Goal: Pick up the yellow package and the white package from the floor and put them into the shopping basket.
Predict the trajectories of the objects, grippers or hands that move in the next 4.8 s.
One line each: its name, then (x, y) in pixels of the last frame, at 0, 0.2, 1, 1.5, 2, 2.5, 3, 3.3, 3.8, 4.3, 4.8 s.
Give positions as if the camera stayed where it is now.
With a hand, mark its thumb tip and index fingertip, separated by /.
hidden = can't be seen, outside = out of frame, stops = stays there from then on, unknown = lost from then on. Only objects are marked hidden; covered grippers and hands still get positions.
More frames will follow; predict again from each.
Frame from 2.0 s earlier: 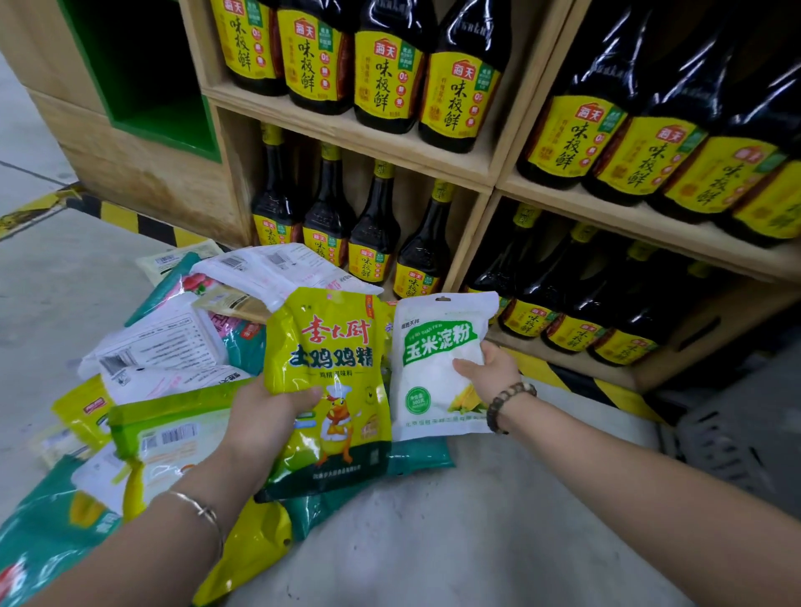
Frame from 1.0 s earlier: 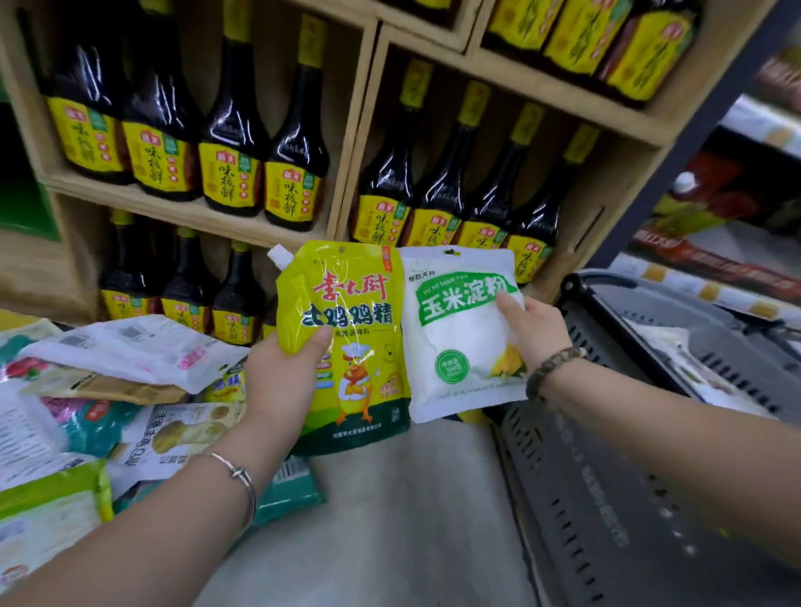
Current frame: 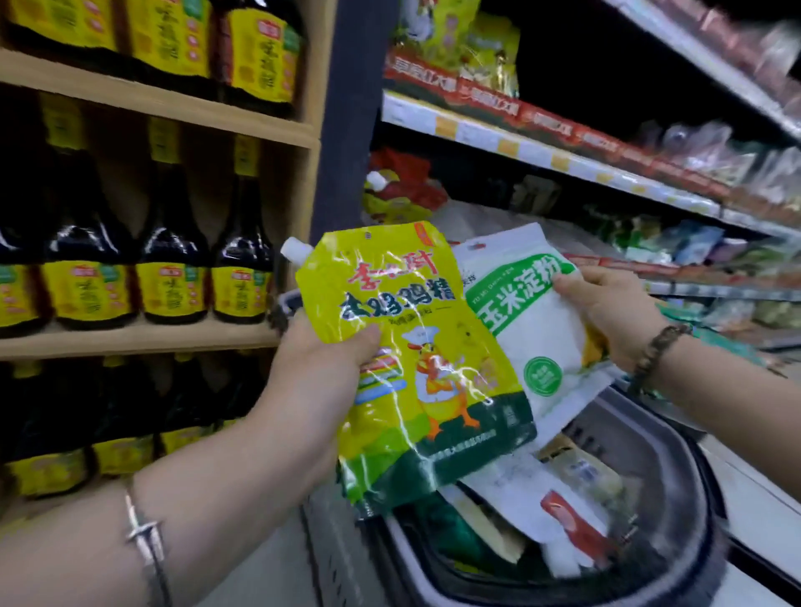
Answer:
yellow pouch with cartoon chicken: (407, 363) (446, 402) (450, 477) (459, 494) (459, 459) stops
white and green corn starch bag: (532, 328) (547, 380) (532, 450) (533, 443) (552, 461) stops
left hand: (383, 329)/(381, 304) (420, 366)/(401, 323) (513, 454)/(459, 393) (520, 468)/(467, 402) (398, 392)/(404, 363) outside unknown
right hand: (550, 279)/(542, 293) (558, 324)/(564, 338) (492, 415)/(482, 380) (522, 439)/(482, 388) (423, 376)/(415, 327) outside outside outside outside unknown

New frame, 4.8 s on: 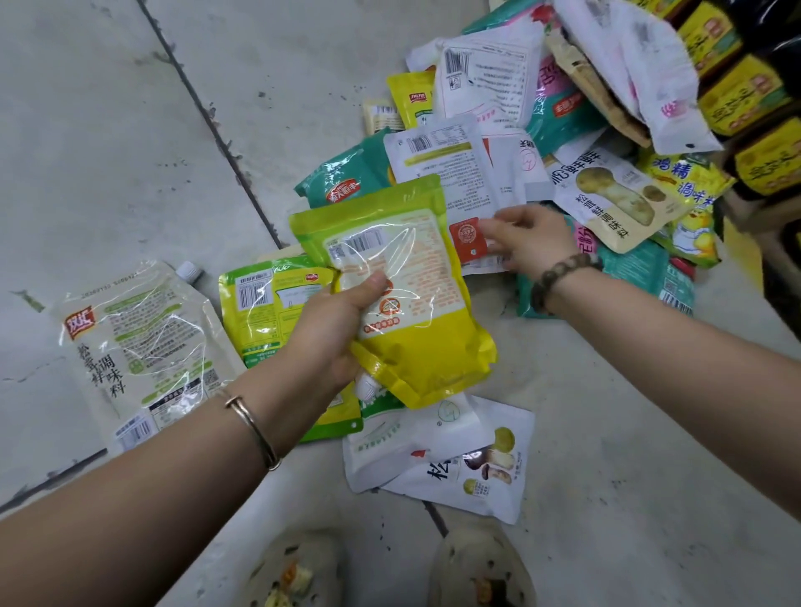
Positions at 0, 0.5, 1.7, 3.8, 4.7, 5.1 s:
yellow spouted pouch with white label: (394, 290) (394, 294) (494, 236) hidden hidden hidden
white seasoning packets with red logo: (447, 190) (448, 177) (718, 230) hidden hidden hidden
left hand: (389, 281)/(395, 280) (390, 283)/(395, 279) (494, 227)/(491, 222) unknown
right hand: (478, 219)/(497, 214) (435, 211)/(505, 176) (697, 242)/(694, 239) unknown

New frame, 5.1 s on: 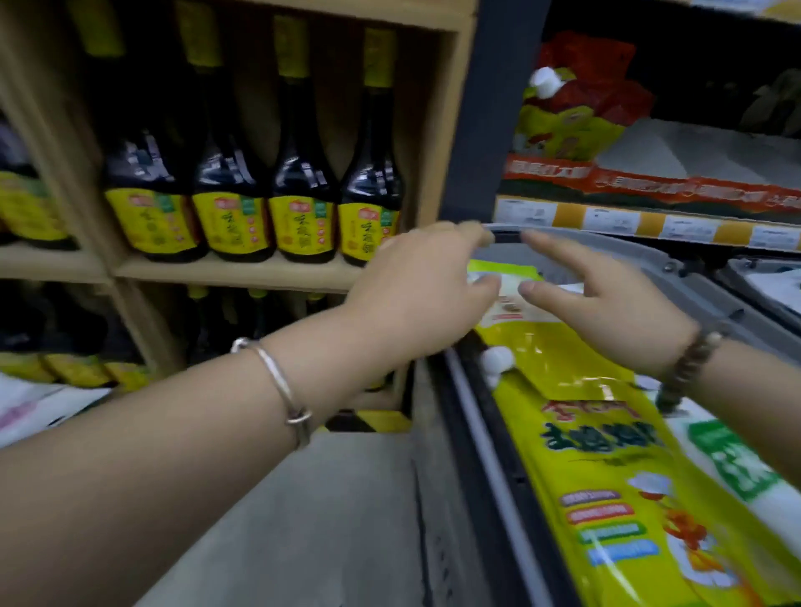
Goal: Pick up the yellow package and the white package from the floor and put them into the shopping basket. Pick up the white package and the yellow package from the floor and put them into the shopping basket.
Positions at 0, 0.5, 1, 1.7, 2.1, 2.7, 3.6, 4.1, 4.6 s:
yellow-green chicken essence pouch: outside outside outside outside outside outside outside outside (695, 585)
left hand: (501, 267)/(496, 232) outside outside unknown
right hand: (515, 279)/(514, 222) (14, 458)/(8, 404) outside outside unknown

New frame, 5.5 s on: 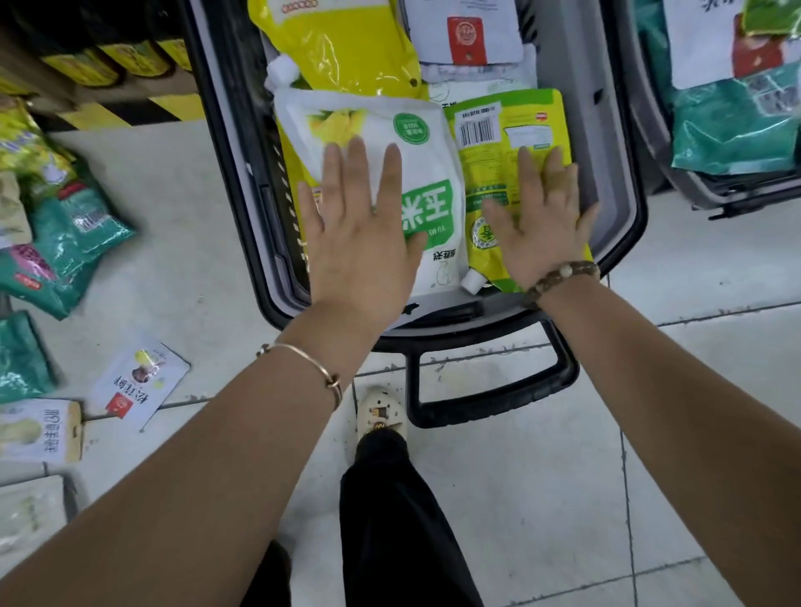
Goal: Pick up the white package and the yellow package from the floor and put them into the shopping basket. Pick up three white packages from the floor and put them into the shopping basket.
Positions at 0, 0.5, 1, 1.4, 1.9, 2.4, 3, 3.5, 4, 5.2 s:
white and green corn starch bag: (382, 194) (378, 196) (324, 215) stops
yellow-green chicken essence pouch: (516, 188) (520, 161) (549, 144) stops
cream spouted seasoning pouch: (28, 519) (28, 519) (28, 519) (28, 519) (28, 519) (27, 515) (11, 525) outside (12, 514) outside
white matsutake seasoning packet: (138, 379) (138, 379) (138, 379) (138, 379) (138, 379) (141, 376) (137, 395) (21, 475) (26, 494) outside
beige and white seasoning packet: (35, 432) (35, 432) (35, 432) (35, 432) (35, 432) (35, 432) (35, 432) (35, 432) (12, 423) (28, 415)
left hand: (416, 219)/(369, 135) (387, 220)/(341, 142) (49, 412)/outside outside (2, 560)/outside (17, 518)/(18, 551) (5, 519)/outside outside (3, 517)/(4, 512) outside
right hand: (480, 204)/(517, 153) (444, 207)/(482, 146) (111, 373)/(104, 291) outside (71, 456)/(73, 424) (146, 401)/(111, 366) (108, 397)/(118, 374) outside/(5, 446) outside/(23, 435) (2, 454)/outside

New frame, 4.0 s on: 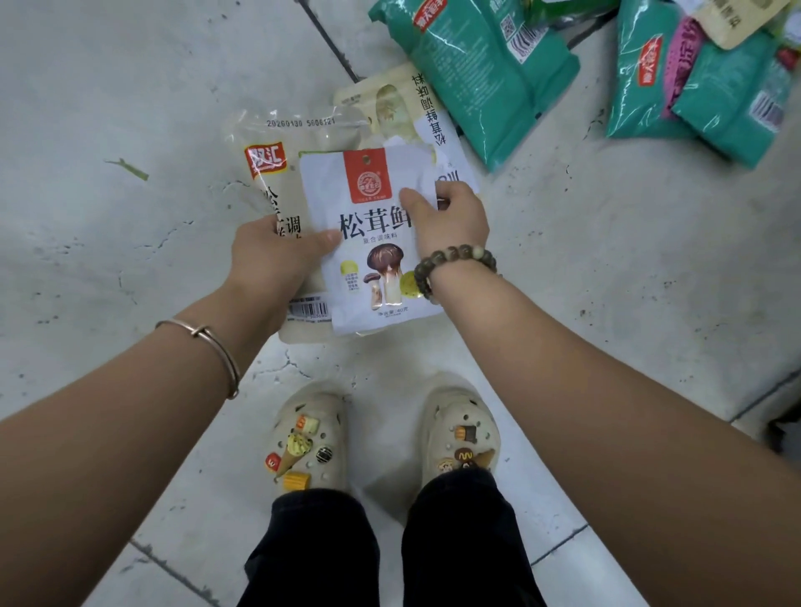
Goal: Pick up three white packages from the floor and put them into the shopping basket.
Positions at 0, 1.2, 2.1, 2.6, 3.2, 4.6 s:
cream spouted seasoning pouch: (307, 219) (270, 209) outside outside outside outside
white matsutake seasoning packet: (376, 238) (374, 207) hidden outside outside outside
beige and white seasoning packet: (407, 131) (546, 201) outside outside outside outside
left hand: (337, 233)/(324, 218) (330, 204)/(315, 188) unknown
right hand: (410, 181)/(442, 177) (567, 242)/(605, 221) outside outside outside outside

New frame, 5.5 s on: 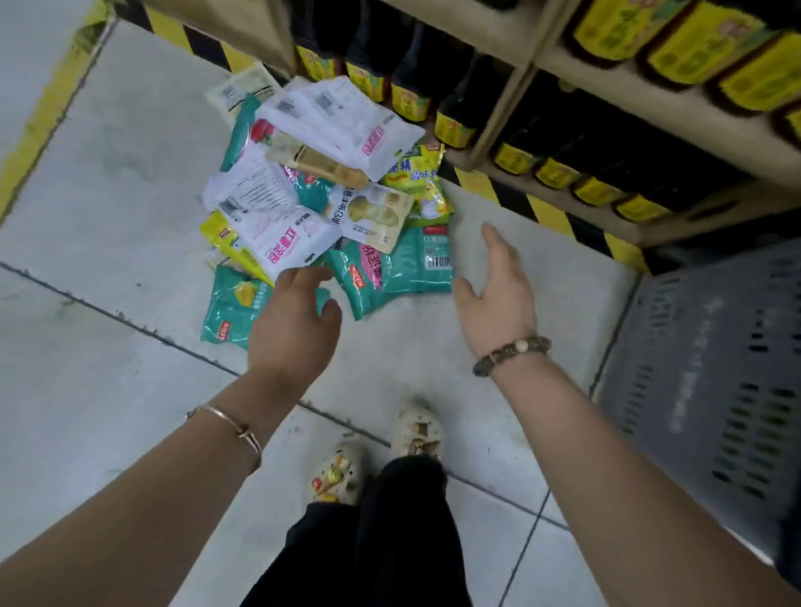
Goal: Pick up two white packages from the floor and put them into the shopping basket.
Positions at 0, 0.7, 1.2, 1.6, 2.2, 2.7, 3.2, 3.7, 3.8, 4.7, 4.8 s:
white and pink starch bag: (357, 123) (357, 123) (370, 111) (346, 113) (328, 188) (320, 171) (294, 198) (303, 195) (315, 185) (531, 188) (593, 202)
white and pink starch bag: (304, 121) (304, 121) (304, 121) (304, 121) (304, 121) (311, 119) (318, 117) (362, 121) (388, 131) (711, 202) outside
left hand: (329, 298)/(328, 268) (312, 238)/(312, 218) (310, 192)/(317, 179) (299, 173)/(295, 165) (307, 176)/(314, 180) (284, 180)/(299, 180) (274, 192)/(276, 186) (286, 183)/(287, 174) (299, 176)/(299, 165) (549, 191)/(561, 168) (615, 208)/(628, 177)
right hand: (461, 276)/(487, 219) (362, 182)/(368, 141) (355, 131)/(355, 114) (356, 116)/(345, 116) (278, 189)/(287, 168) (305, 149)/(301, 143) (333, 123)/(326, 108) (389, 125)/(383, 107) (406, 135)/(399, 115) (723, 216)/(751, 185) outside

